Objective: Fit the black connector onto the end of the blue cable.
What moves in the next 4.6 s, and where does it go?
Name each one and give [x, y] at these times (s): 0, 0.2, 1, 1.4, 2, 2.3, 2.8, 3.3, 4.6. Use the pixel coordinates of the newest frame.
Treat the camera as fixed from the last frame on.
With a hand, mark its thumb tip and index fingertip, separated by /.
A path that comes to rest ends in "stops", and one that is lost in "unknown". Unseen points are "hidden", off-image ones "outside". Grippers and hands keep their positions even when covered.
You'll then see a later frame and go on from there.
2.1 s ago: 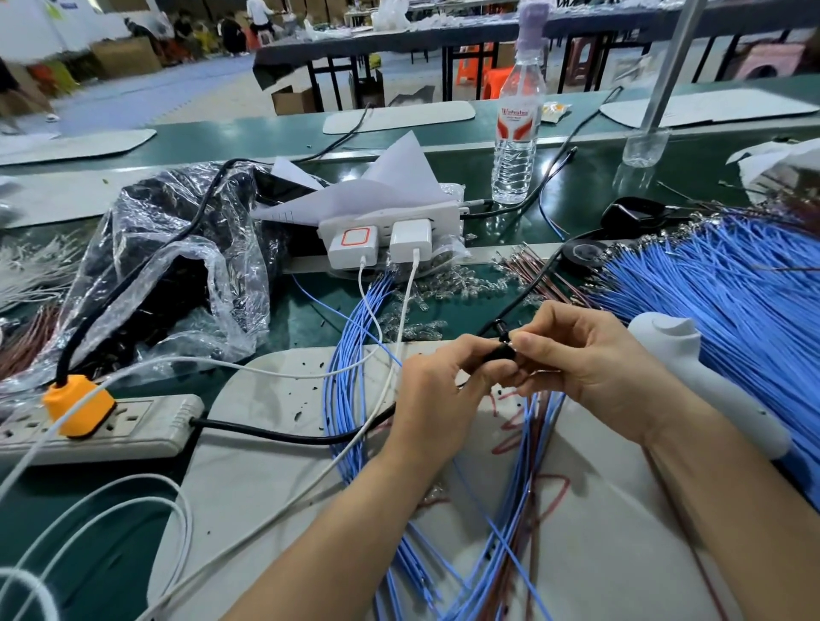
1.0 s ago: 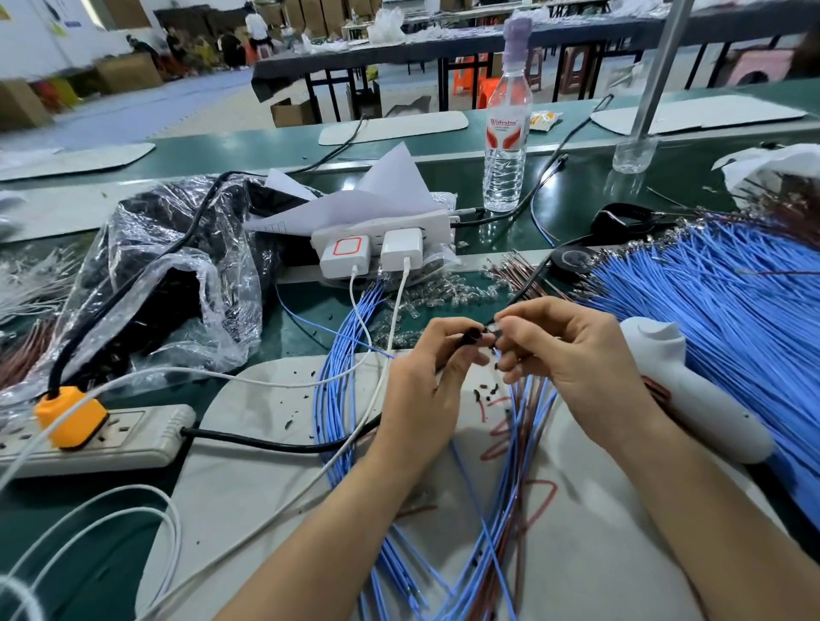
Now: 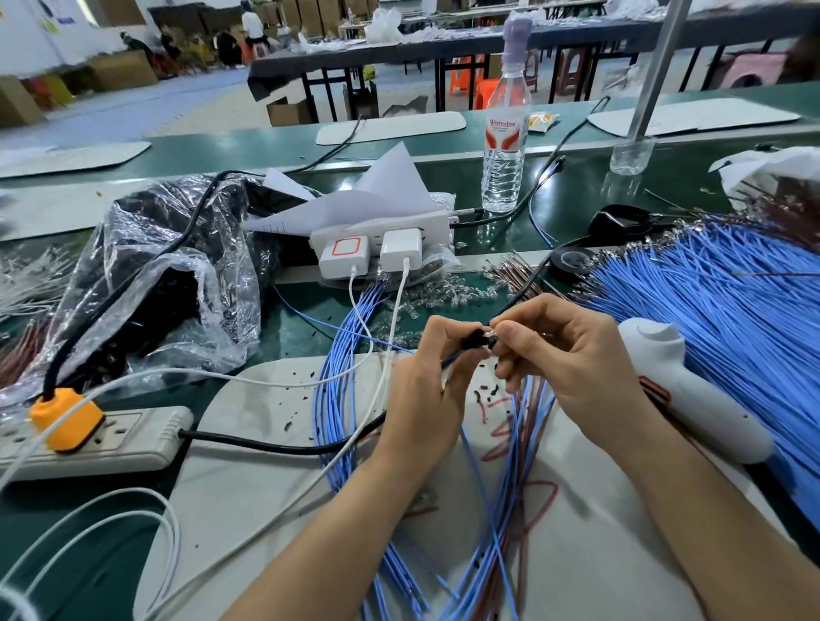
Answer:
black connector: [474, 339] [479, 343] [499, 370] [497, 369] [493, 359] [470, 332] [481, 340] stops
blue cable: [477, 467] [475, 479] [455, 499] [454, 500] [455, 501] [469, 467] [473, 465] [485, 461] [489, 458]
left hand: [479, 347]/[478, 331] [480, 349]/[477, 335] [503, 379]/[491, 371] [503, 382]/[491, 371] [507, 365]/[492, 363] [470, 337]/[471, 321] [464, 347]/[479, 298] [466, 342]/[473, 337] [479, 340]/[480, 316]
right hand: [497, 328]/[494, 330] [498, 331]/[497, 333] [509, 365]/[504, 367] [514, 368]/[512, 373] [504, 357]/[507, 359] [517, 330]/[503, 324] [471, 346]/[478, 327] stops

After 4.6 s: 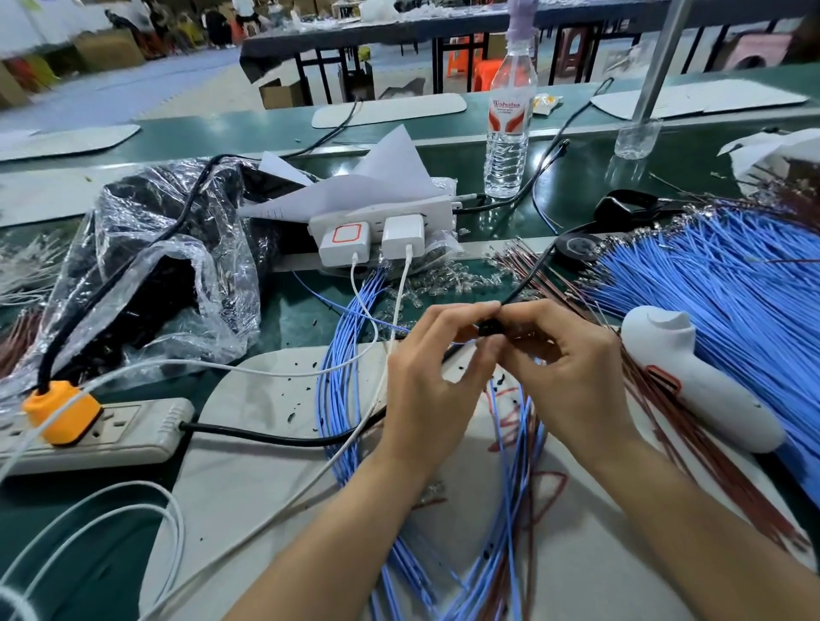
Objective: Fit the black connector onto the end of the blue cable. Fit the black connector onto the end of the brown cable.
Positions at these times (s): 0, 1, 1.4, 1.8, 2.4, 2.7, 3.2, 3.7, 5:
black connector: [488, 327] [490, 330] [491, 330] [499, 338] [482, 331] [486, 334] [499, 344] [504, 347] [611, 288]
blue cable: [501, 448] [504, 447] [502, 449] [504, 454] [497, 465] [494, 469] [463, 494] [465, 498] [506, 409]
small clear bulb: hidden hidden hidden hidden [520, 300] [498, 325] hidden hidden hidden
left hand: [490, 329]/[491, 304] [492, 336]/[488, 317] [494, 337]/[490, 319] [501, 340]/[491, 324] [494, 337]/[490, 321] [499, 340]/[495, 325] [509, 352]/[505, 337] [512, 359]/[509, 348] [496, 464]/[501, 457]
right hand: [481, 336]/[487, 316] [489, 337]/[486, 326] [486, 340]/[482, 325] [485, 342]/[486, 337] [528, 297]/[525, 293] [501, 319]/[501, 318] [514, 334]/[500, 331] [511, 332]/[500, 344] [592, 271]/[601, 270]

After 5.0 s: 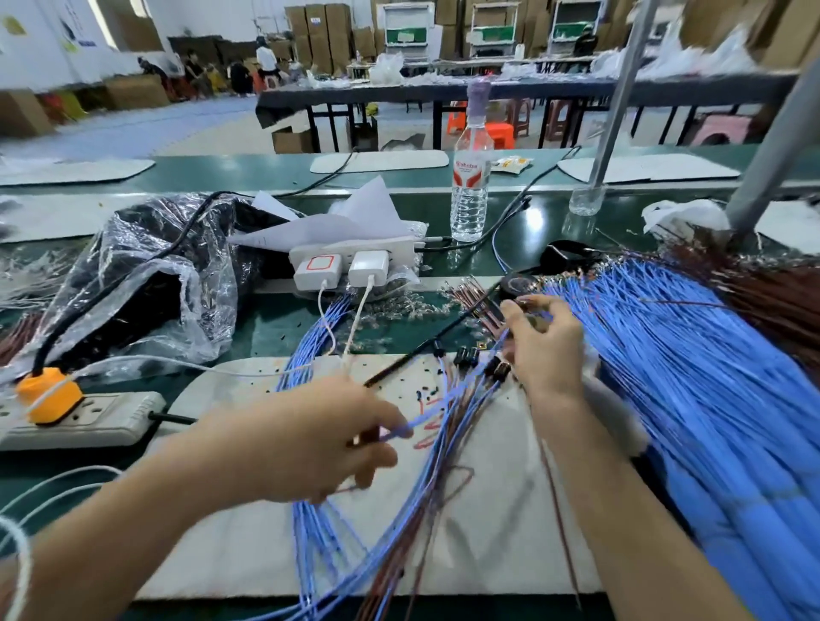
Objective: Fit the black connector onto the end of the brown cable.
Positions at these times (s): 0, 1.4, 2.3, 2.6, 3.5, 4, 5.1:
black connector: [525, 316] [463, 361] hidden hidden hidden hidden hidden
blue cable: [429, 412] [474, 491] [472, 479] stops
blue cable: hidden hidden [515, 340] [495, 359] [493, 372] [525, 324] [495, 328]
black connector: hidden hidden hidden hidden hidden [407, 337] [417, 351]
left hand: [402, 447]/[410, 445] [266, 256]/[272, 257] [404, 254]/[419, 255] [177, 284]/[185, 288] [184, 304]/[177, 303] [416, 351]/[417, 333] [422, 360]/[429, 338]
right hand: [510, 301]/[519, 301] [431, 346]/[444, 342] [446, 314]/[451, 341] [462, 311]/[446, 350] [456, 314]/[425, 364] [497, 297]/[482, 288] [472, 311]/[447, 326]

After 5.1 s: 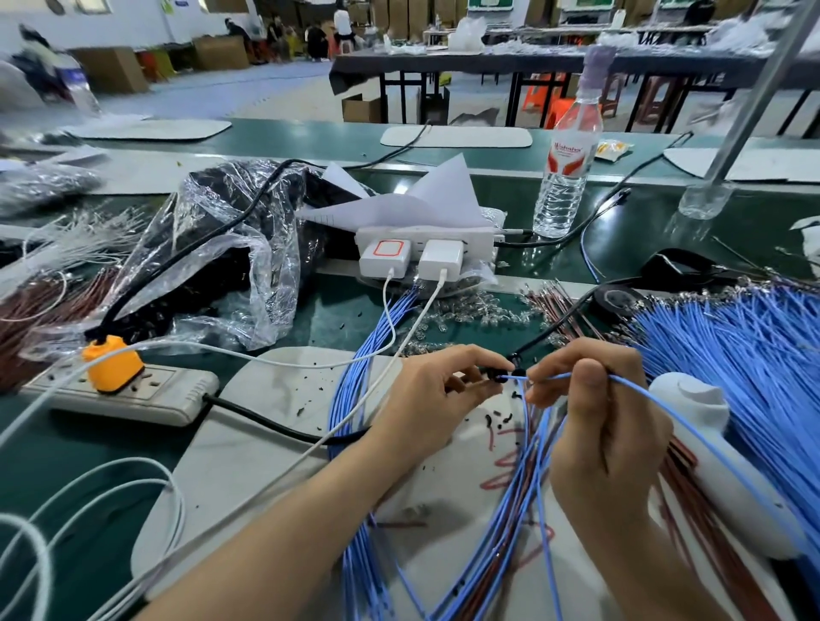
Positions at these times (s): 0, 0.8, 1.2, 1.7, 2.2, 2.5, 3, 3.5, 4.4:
blue cable: [628, 383] [553, 332] [490, 330] [358, 340] [359, 336] [363, 331] [365, 325] [378, 319] [382, 322]
black connector: [495, 374] hidden hidden [501, 375] [503, 375] [503, 376] [512, 383] [495, 372] [433, 328]
left hand: [499, 384]/[511, 361] [427, 339]/[449, 344] [361, 310]/[356, 292] [496, 367]/[500, 360] [488, 372]/[493, 365] [485, 367]/[496, 363] [486, 368]/[500, 367] [509, 379]/[517, 348] [447, 336]/[468, 328]
right hand: [597, 356]/[555, 366] [560, 331]/[562, 328] [597, 316]/[603, 328] [488, 378]/[504, 366] [488, 376]/[502, 371] [488, 379]/[499, 367] [497, 376]/[502, 372] [621, 314]/[620, 319] [739, 385]/[761, 397]

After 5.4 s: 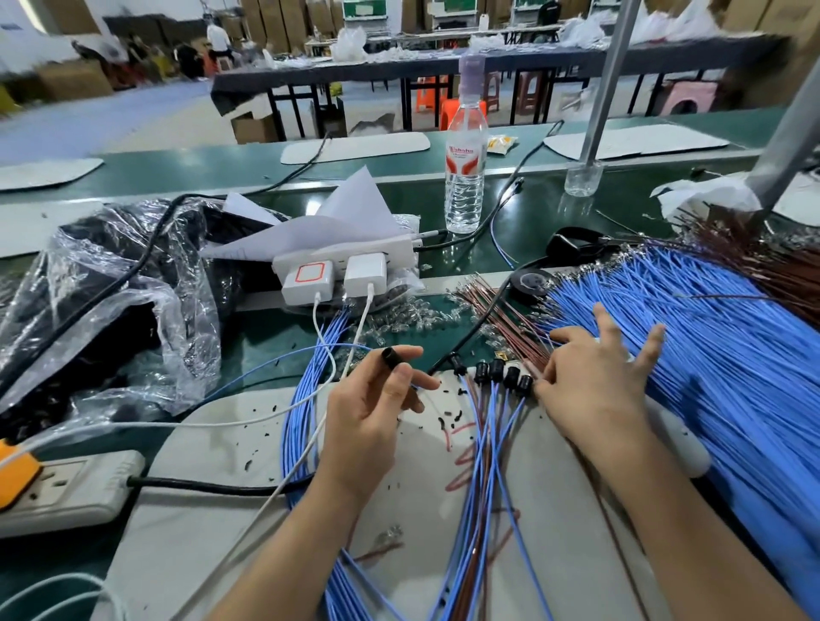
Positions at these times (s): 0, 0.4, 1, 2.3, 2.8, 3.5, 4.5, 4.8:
blue cable: [314, 347] [319, 351] [370, 361] [293, 360] [293, 365] [291, 374] [279, 380] [291, 374]
black connector: [391, 357] [393, 355] [323, 333] [437, 387] [445, 385] [420, 358] [352, 336] [402, 348]
brown cable: [602, 512] [582, 506] [419, 356] [538, 274] [516, 291] [453, 274] [402, 458] [444, 468]
left hand: [404, 367]/[420, 354] [411, 362]/[422, 337] [337, 339]/[360, 323] [444, 395]/[439, 374] [447, 394]/[446, 373] [424, 377]/[419, 361] [366, 350]/[375, 336] [406, 362]/[409, 338]
right hand: [529, 375]/[542, 387] [538, 304]/[540, 312] [446, 367]/[443, 361] [477, 333]/[466, 356] [449, 349]/[427, 342] [420, 389]/[424, 357] [405, 492]/[418, 519] [419, 437]/[416, 441]

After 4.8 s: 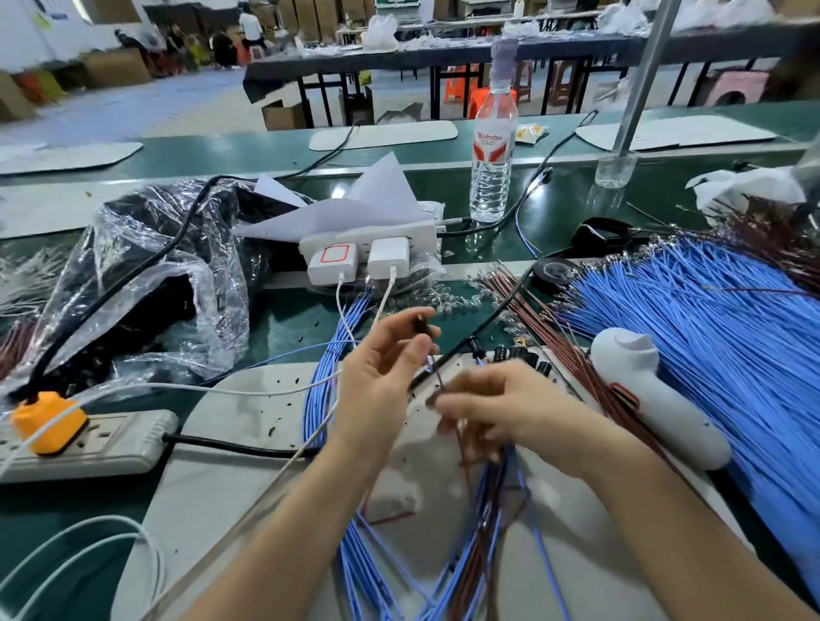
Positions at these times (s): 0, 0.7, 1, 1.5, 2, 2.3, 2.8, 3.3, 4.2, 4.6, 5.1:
blue cable: [314, 344] [333, 333] [336, 330] [337, 334] [312, 337] [316, 339] [329, 334] [324, 333] [314, 343] stops
black connector: [422, 325] [459, 352] [471, 362] [471, 366] [469, 359] [471, 358] [457, 359] [467, 369] [484, 383] [479, 381] [483, 370]
brown cable: [457, 435] [462, 451] [461, 461] [464, 465] [454, 478] [455, 483] [457, 464] [445, 486] [427, 513] [427, 510] [442, 497]
small clear bulb: hidden hidden hidden hidden hidden [442, 298] [476, 345] hidden hidden hidden hidden
left hand: [425, 339]/[429, 316] [458, 361]/[468, 336] [468, 365]/[480, 339] [470, 375]/[478, 348] [470, 369]/[479, 346] [471, 370]/[475, 344] [456, 369]/[471, 348] [472, 379]/[481, 354] [491, 395]/[490, 391] [488, 390]/[485, 391] [486, 374]/[493, 347]
right hand: [434, 412]/[431, 416] [453, 366]/[455, 367] [471, 372]/[456, 358] [467, 381]/[453, 364] [444, 305]/[428, 302] [452, 300]/[438, 292] [480, 353]/[483, 337] [479, 360]/[477, 355] [488, 370]/[488, 384] [484, 371]/[483, 386] [501, 357]/[450, 377]

